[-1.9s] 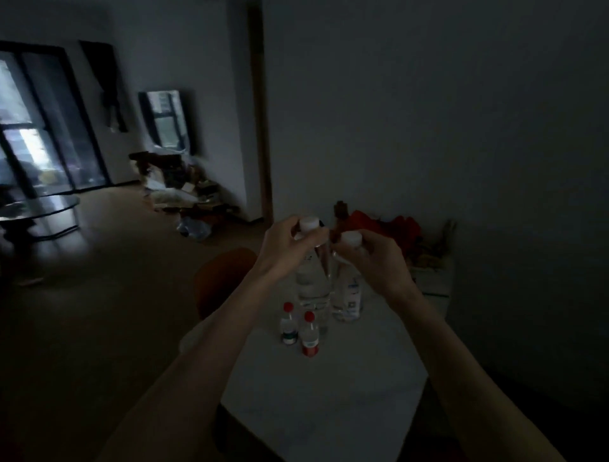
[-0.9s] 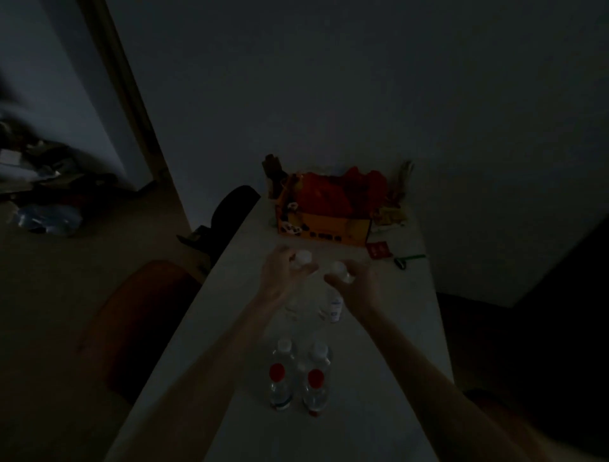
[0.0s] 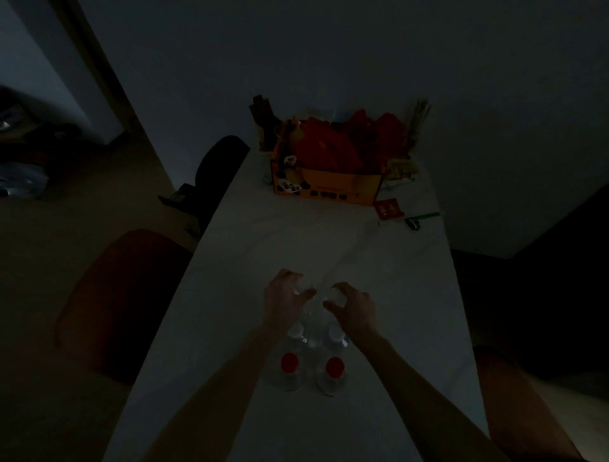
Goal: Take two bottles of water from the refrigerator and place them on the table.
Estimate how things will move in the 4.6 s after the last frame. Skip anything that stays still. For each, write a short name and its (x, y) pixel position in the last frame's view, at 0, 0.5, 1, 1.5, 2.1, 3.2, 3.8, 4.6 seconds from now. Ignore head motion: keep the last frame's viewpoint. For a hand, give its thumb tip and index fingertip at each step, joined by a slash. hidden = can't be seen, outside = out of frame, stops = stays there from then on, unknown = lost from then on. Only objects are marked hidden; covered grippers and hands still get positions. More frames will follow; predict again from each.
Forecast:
white-capped water bottle with white label: (334, 307) (332, 314) (333, 309) (370, 376) hidden hidden hidden hidden
left hand: (316, 293)/(303, 281) (320, 307)/(309, 303) (316, 302)/(308, 284) (565, 155)/(555, 121) unknown
right hand: (323, 302)/(332, 288) (326, 310)/(331, 298) (327, 300)/(335, 282) outside unknown

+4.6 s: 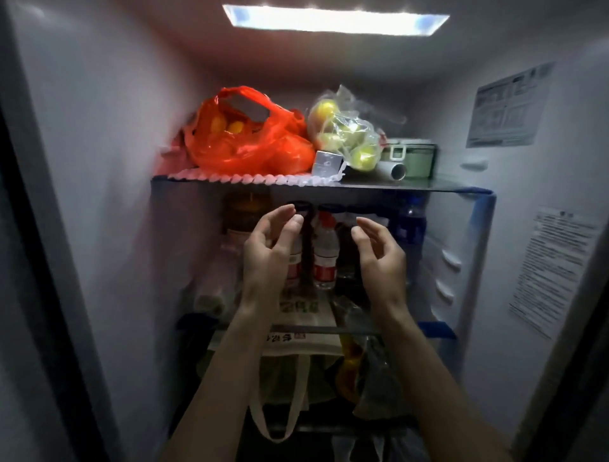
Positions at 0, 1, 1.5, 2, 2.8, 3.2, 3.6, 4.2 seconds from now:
small red-capped water bottle: (294, 257) (291, 254) (287, 258) outside hidden hidden hidden hidden
small red-capped water bottle: (325, 252) (325, 255) (360, 259) outside hidden hidden hidden hidden
left hand: (299, 219)/(296, 207) (302, 230)/(297, 232) (299, 216)/(287, 223) (360, 392)/(342, 409) unknown
right hand: (356, 229)/(356, 219) (319, 231)/(323, 232) (358, 218)/(363, 218) (497, 379)/(504, 379) unknown

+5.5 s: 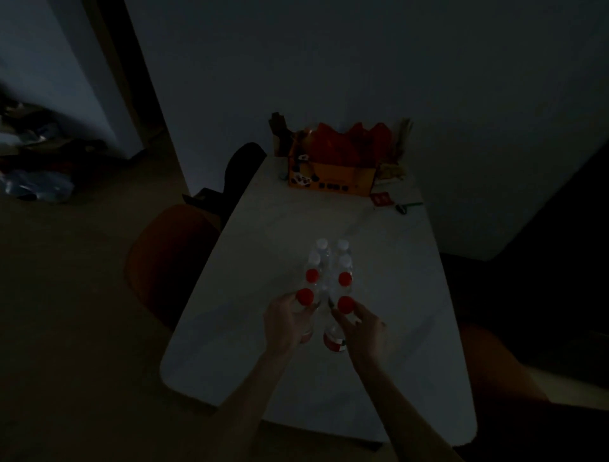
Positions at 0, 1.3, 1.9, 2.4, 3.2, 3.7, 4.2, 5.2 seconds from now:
small red-capped water bottle: (304, 317) (310, 310) (320, 327) (320, 327) hidden hidden hidden hidden
left hand: (319, 301)/(310, 306) (318, 303)/(308, 298) (434, 182)/(407, 165) unknown
right hand: (333, 307)/(342, 299) (330, 309)/(339, 299) (481, 211)/(487, 201) unknown

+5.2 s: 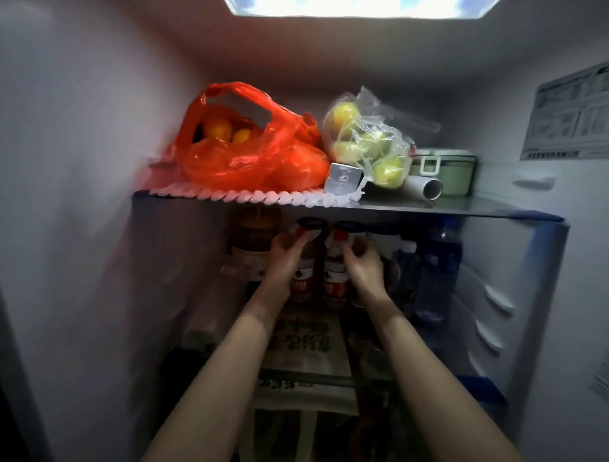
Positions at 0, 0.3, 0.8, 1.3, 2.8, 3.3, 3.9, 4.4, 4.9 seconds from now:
small red-capped water bottle: (302, 270) (301, 270) (306, 269) (299, 286) hidden hidden hidden hidden hidden
left hand: (310, 234)/(301, 233) (309, 238)/(304, 241) (322, 245)/(306, 246) (302, 255)/(296, 260) unknown
right hand: (341, 240)/(343, 247) (329, 240)/(328, 246) (329, 241)/(335, 246) (330, 259)/(338, 256) unknown

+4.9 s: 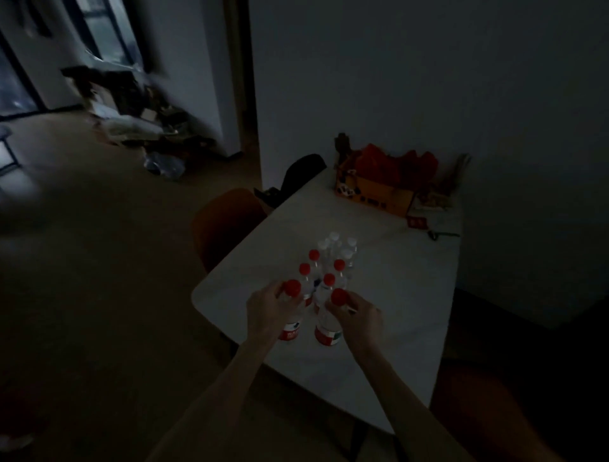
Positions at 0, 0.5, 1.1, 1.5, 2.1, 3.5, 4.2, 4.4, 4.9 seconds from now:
small red-capped water bottle: (289, 312) (293, 297) (291, 297) (290, 297) (282, 290) hidden hidden hidden hidden
small red-capped water bottle: (331, 318) (314, 311) (313, 307) (313, 305) (308, 296) hidden hidden hidden hidden
left hand: (303, 293)/(291, 293) (300, 286)/(294, 280) (295, 279)/(292, 282) (303, 285)/(290, 272) (363, 167)/(361, 168) unknown
right hand: (329, 302)/(334, 293) (314, 302)/(320, 295) (312, 299)/(314, 295) (308, 289)/(322, 282) (470, 180)/(452, 177) unknown

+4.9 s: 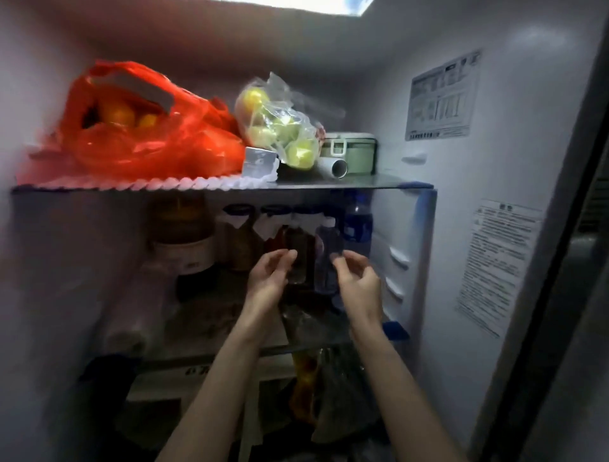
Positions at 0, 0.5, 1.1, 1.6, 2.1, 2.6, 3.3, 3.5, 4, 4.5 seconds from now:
clear unlabelled bottle with white cap: (298, 253) (298, 253) (299, 248) (296, 249) (270, 284) hidden hidden hidden hidden hidden
bluish Ganten water bottle with white cap: (327, 255) (326, 250) (354, 247) (364, 257) (364, 286) outside hidden hidden hidden hidden
left hand: (295, 250)/(293, 250) (284, 242)/(280, 242) (317, 249)/(286, 241) (311, 248)/(291, 241) (302, 275)/(274, 273) unknown
right hand: (334, 255)/(341, 251) (306, 250)/(334, 243) (335, 250)/(347, 247) (344, 258)/(354, 261) (337, 276)/(360, 269) outside unknown

